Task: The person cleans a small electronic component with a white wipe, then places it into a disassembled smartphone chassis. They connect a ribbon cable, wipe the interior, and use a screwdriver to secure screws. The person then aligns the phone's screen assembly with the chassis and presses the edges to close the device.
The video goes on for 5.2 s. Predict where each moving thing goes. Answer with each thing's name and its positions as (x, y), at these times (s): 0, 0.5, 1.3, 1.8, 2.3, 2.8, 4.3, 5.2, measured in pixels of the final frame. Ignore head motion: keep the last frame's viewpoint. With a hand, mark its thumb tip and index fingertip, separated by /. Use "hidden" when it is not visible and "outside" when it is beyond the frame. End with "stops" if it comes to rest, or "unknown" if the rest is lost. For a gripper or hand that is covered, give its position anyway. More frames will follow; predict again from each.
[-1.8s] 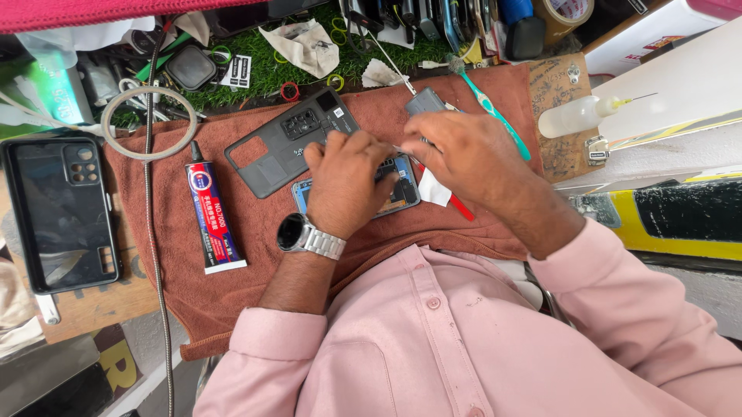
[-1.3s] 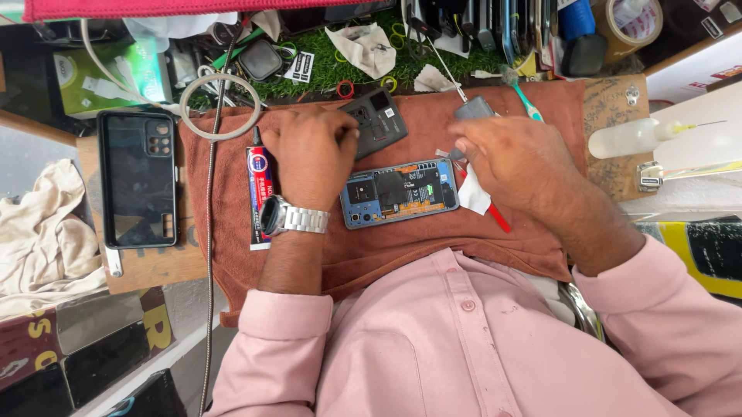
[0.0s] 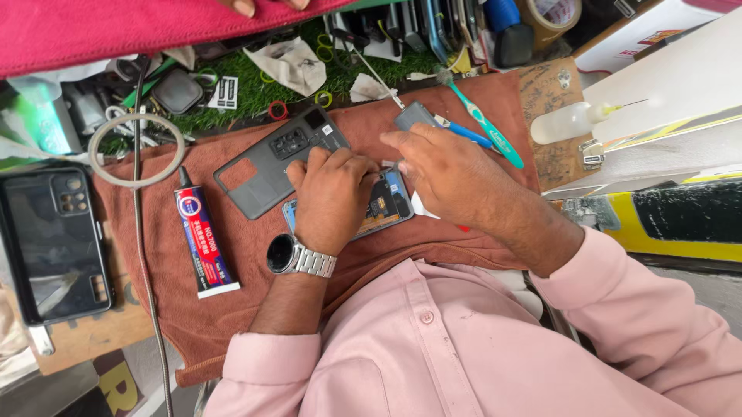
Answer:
opened blue smartphone chassis: (354, 210) (354, 210) (354, 210) (354, 210) (342, 204) (341, 204) (337, 209) (337, 209)
small gray precision screwdriver: hidden (434, 162) (436, 165) (431, 190) (425, 207) (423, 209) (413, 215) (407, 207)
left hand: (372, 178)/(374, 174) (385, 183)/(379, 180) (389, 186)/(384, 181) (401, 216)/(398, 204) (389, 226)/(391, 163) (385, 225)/(379, 161) (254, 174)/(250, 170) (287, 147)/(275, 147)
right hand: (401, 167)/(390, 140) (423, 153)/(424, 143) (431, 170)/(426, 149) (429, 197)/(425, 181) (427, 214)/(419, 203) (428, 216)/(418, 205) (419, 217)/(409, 195) (405, 210)/(402, 190)

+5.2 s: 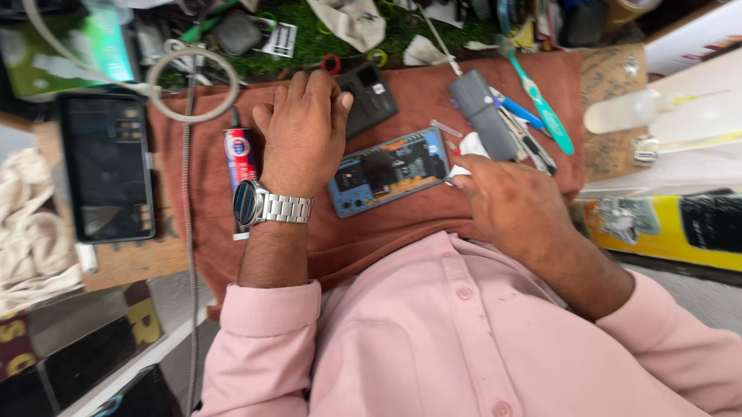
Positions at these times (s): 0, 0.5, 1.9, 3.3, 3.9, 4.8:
small gray precision screwdriver: (464, 180) (470, 179) hidden hidden hidden (418, 215)
left hand: (351, 102)/(338, 101) (424, 155)/(425, 157) (393, 211)/(376, 210) (395, 211)/(376, 207) (396, 213)/(379, 206) (382, 155)/(369, 154)
right hand: (462, 182)/(462, 161) (467, 162)/(466, 154) (413, 187)/(407, 137) (434, 199)/(421, 130) (443, 189)/(430, 131) (403, 227)/(383, 214)

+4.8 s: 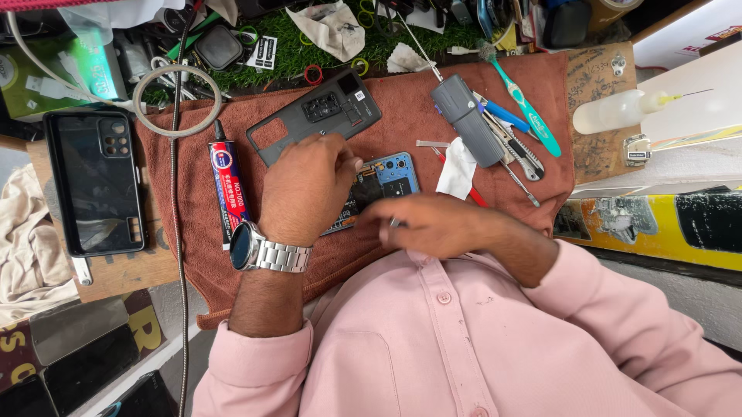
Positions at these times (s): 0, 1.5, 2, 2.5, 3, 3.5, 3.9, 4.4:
small gray precision screwdriver: (397, 221) (406, 137) hidden hidden hidden hidden (438, 132) (443, 139)
left hand: (357, 164)/(344, 163) (375, 169)/(370, 158) (370, 190)/(375, 159) (287, 132)/(282, 127) (303, 139)/(304, 137) (316, 135)/(304, 133) (381, 156)/(379, 153) (390, 168)/(389, 161)
right hand: (381, 234)/(363, 222) (396, 146)/(405, 130) (386, 169)/(377, 156) (386, 153)/(374, 124) (378, 150)/(374, 135) (377, 156)/(378, 145) (431, 124)/(434, 118) (436, 140)/(435, 125)

